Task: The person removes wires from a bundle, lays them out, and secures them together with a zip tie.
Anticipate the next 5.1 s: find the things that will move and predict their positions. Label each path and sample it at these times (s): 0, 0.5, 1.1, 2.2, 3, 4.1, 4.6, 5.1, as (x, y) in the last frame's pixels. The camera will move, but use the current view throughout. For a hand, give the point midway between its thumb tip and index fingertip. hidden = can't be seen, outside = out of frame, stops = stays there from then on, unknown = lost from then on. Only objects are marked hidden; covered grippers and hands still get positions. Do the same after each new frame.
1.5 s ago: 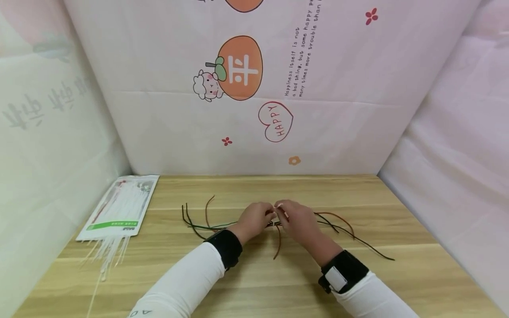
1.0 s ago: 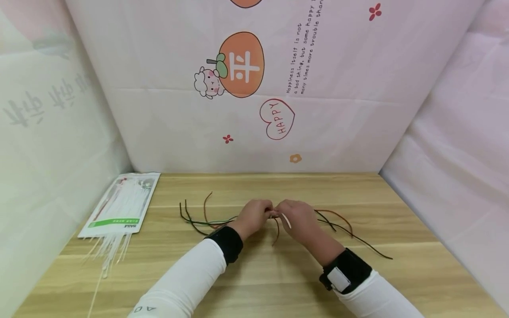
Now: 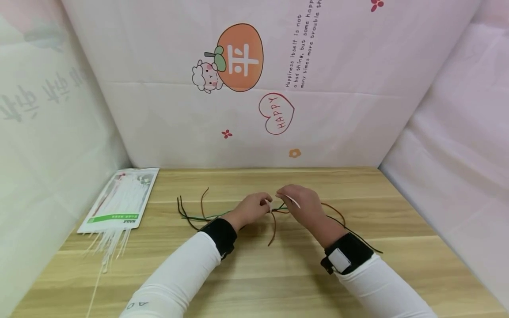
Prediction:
white zip tie: (285, 196) (282, 207) (284, 212) (272, 235) (274, 237) (279, 239) (271, 234) (271, 236)
left hand: (276, 204) (277, 209) (276, 215) (276, 216) (275, 218) (262, 221) (257, 221) (247, 224)
right hand: (282, 196) (281, 205) (282, 212) (279, 210) (276, 218) stops

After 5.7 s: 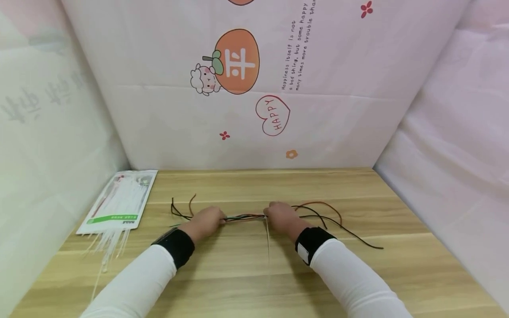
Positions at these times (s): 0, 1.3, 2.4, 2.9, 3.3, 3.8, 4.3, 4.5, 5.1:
white zip tie: (268, 235) (268, 239) (267, 238) (266, 236) (272, 234) (254, 231) (250, 232) stops
left hand: (227, 225) (177, 224) (195, 188) (265, 220) (268, 219) (262, 218) (256, 221) stops

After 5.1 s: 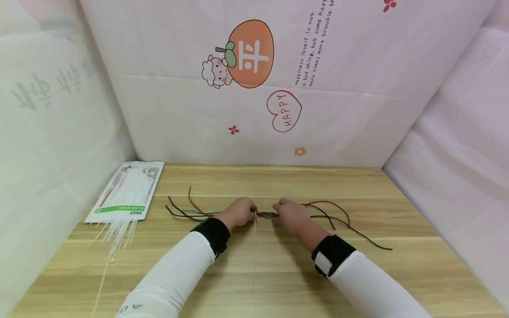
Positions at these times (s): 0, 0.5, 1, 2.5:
bundle of colored wires: (266, 214) (265, 210) (264, 202) hidden
left hand: (262, 216) (263, 210) (264, 205) unknown
right hand: (280, 216) (262, 228) (261, 219) unknown

